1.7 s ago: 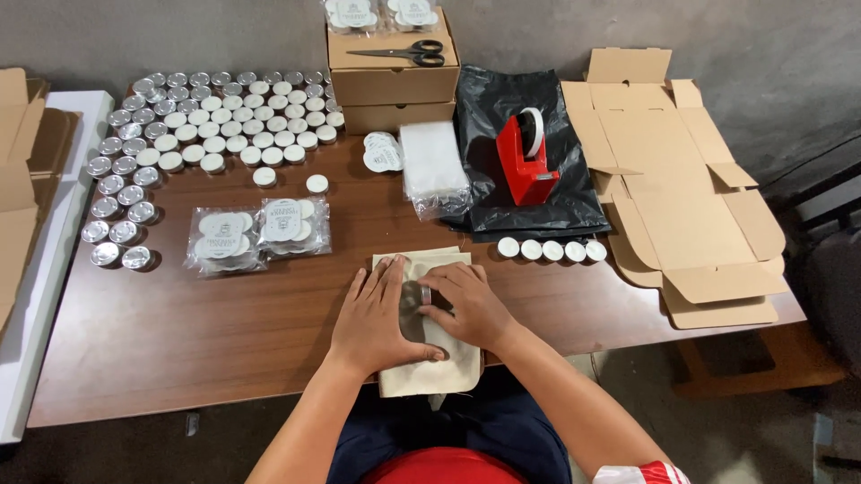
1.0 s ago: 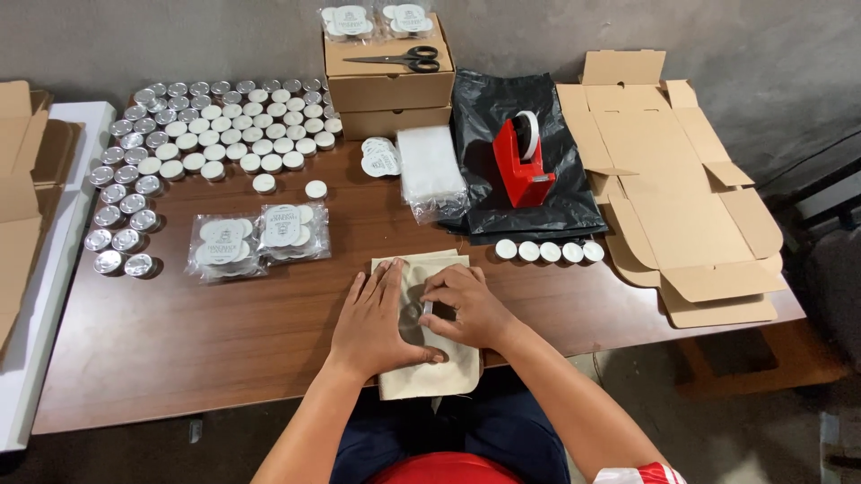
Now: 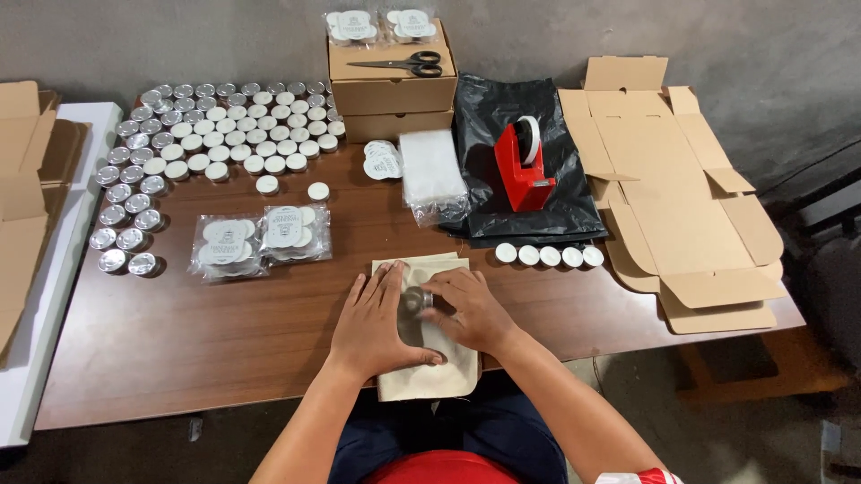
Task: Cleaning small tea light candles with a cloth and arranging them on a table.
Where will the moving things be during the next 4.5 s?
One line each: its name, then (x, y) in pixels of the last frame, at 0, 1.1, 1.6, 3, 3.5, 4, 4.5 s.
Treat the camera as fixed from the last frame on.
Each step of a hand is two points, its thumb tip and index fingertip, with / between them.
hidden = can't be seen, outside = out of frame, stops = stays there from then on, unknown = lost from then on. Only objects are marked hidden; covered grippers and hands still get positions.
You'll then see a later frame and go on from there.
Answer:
white tea light candle: (426, 300) (431, 307) (425, 315) (419, 330) (454, 276) (422, 332) (451, 274)
right hand: (422, 311)/(421, 290) (430, 304)/(426, 298) (421, 330)/(418, 287) (412, 345)/(410, 323) (445, 287)/(446, 265) (418, 344)/(415, 323) (444, 283)/(444, 267)

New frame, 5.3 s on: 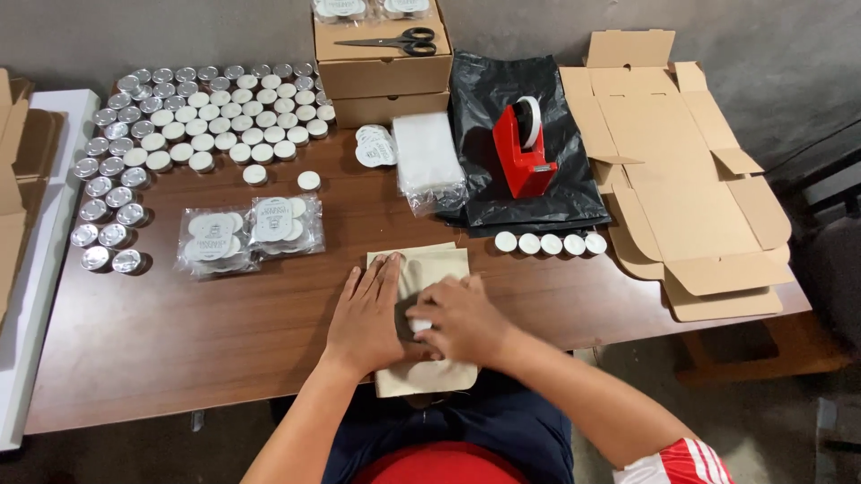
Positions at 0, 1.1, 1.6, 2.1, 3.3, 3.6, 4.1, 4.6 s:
white tea light candle: (420, 324) (437, 264) (416, 317) (436, 267) (434, 279) stops
left hand: (437, 358)/(399, 260) (441, 361)/(399, 259) (442, 360)/(397, 259) (442, 361)/(398, 260) (442, 393)/(460, 382) unknown
right hand: (414, 338)/(409, 314) (427, 272)/(431, 252) (408, 322)/(404, 306) (433, 275)/(433, 256) (427, 289)/(423, 270) stops

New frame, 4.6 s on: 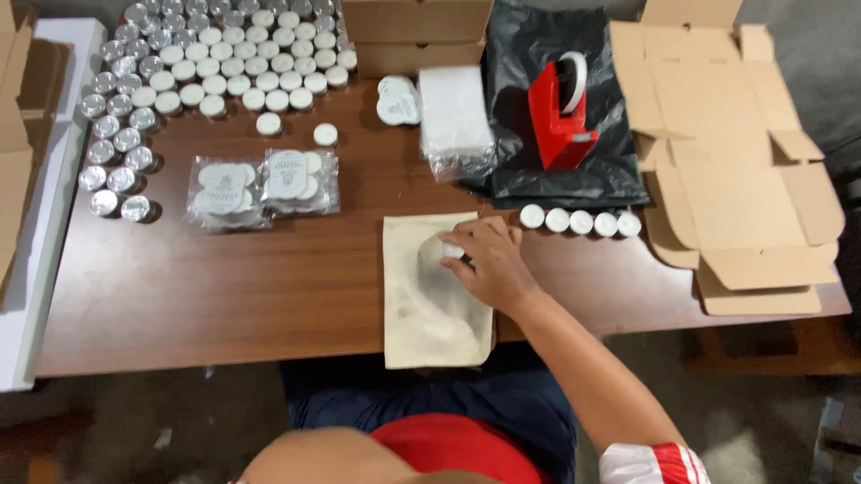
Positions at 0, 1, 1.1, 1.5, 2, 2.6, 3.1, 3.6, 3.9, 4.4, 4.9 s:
white tea light candle: (452, 250) (463, 251) (419, 316) (411, 315) (420, 267) (472, 266) (474, 278) (449, 274) (442, 270) (446, 263) (442, 271)
left hand: (497, 480)/(480, 460) (438, 341)/(402, 254) (435, 351)/(401, 253) (435, 357)/(391, 240) (437, 360)/(385, 235) (437, 359)/(389, 240) stops
right hand: (442, 257)/(443, 239) (456, 260)/(458, 240) (418, 328)/(416, 312) (407, 321)/(407, 308) (421, 277)/(418, 261) (471, 272)/(466, 257) (474, 278)/(479, 269) (450, 288)/(441, 257) (444, 283)/(437, 256) (444, 271)/(437, 252) (437, 278)/(438, 261)

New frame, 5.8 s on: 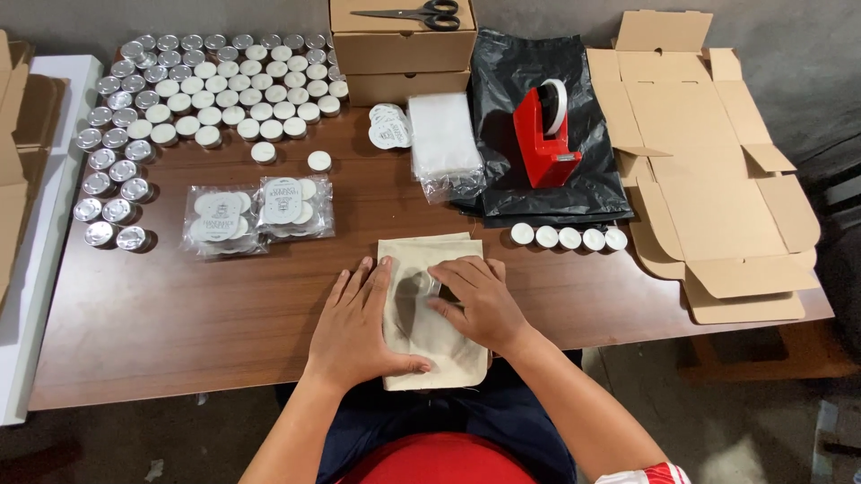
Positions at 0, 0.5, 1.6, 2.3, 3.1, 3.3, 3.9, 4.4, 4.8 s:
white tea light candle: (435, 288) (435, 286) (443, 323) (557, 281) (623, 262) stops
white tea light candle: (319, 161) (319, 161) (319, 161) (319, 161) (319, 161) (319, 161) (335, 145) (435, 298) (434, 294)
left hand: (436, 376)/(391, 260) (436, 374)/(391, 261) (435, 377)/(391, 264) (431, 381)/(389, 268) (421, 369)/(396, 265) (359, 226)/(354, 207) (338, 158)/(336, 140) (441, 332)/(422, 268) (444, 355)/(404, 267)
right hand: (428, 301)/(430, 276) (431, 296)/(426, 276) (441, 338)/(437, 314) (540, 291)/(553, 270) (614, 273)/(635, 262) (612, 271)/(631, 261) (612, 278)/(628, 261) (559, 281)/(572, 270) (426, 305)/(427, 282)

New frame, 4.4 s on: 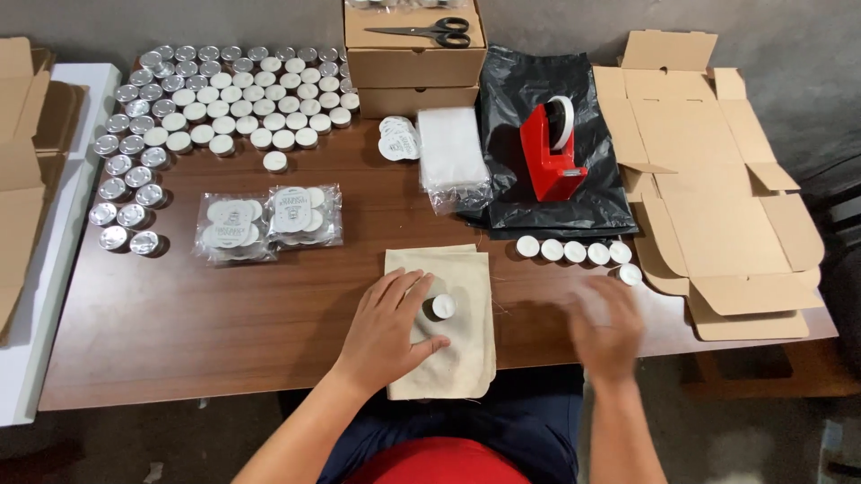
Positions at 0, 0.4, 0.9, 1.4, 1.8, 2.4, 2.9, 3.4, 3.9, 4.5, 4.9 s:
white tea light candle: (443, 308) (442, 304) (438, 317) (433, 296) (451, 264) (422, 336) (447, 268) (423, 339) (452, 267) (437, 311) (465, 269)
left hand: (448, 342)/(430, 278) (451, 366)/(414, 277) (451, 369)/(409, 274) (452, 370)/(408, 275) (452, 366)/(409, 276) (442, 367)/(406, 277) (452, 367)/(406, 275) (434, 365)/(404, 273) (452, 368)/(407, 274) stops
right hand: (566, 294)/(579, 284) (434, 315)/(435, 292) (432, 320)/(440, 317) (425, 306)/(432, 288) (436, 285)/(441, 266) (409, 344)/(413, 323) (442, 274)/(445, 259) (410, 346)/(416, 330) (447, 274)/(449, 257) (431, 318)/(438, 307) (456, 275)/(462, 258)

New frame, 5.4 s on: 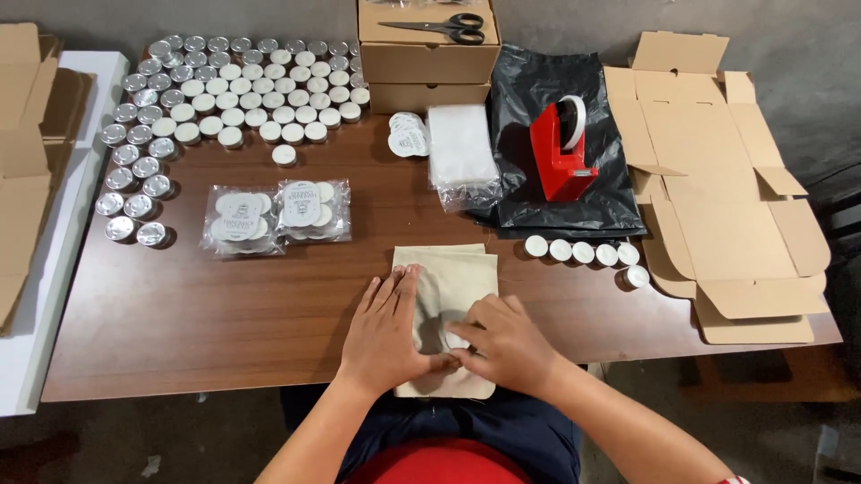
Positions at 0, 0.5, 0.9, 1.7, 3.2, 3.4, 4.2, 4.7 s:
white tea light candle: (457, 340) (490, 278) (443, 321) (443, 288) (434, 341) (466, 268) (445, 336) (481, 301)
right hand: (450, 352)/(452, 331) (485, 283)/(486, 268) (438, 318)/(452, 305) (437, 299)/(452, 283) (423, 353)/(428, 334) (452, 290)/(459, 271) (433, 349)/(443, 329) (473, 301)/(476, 284)

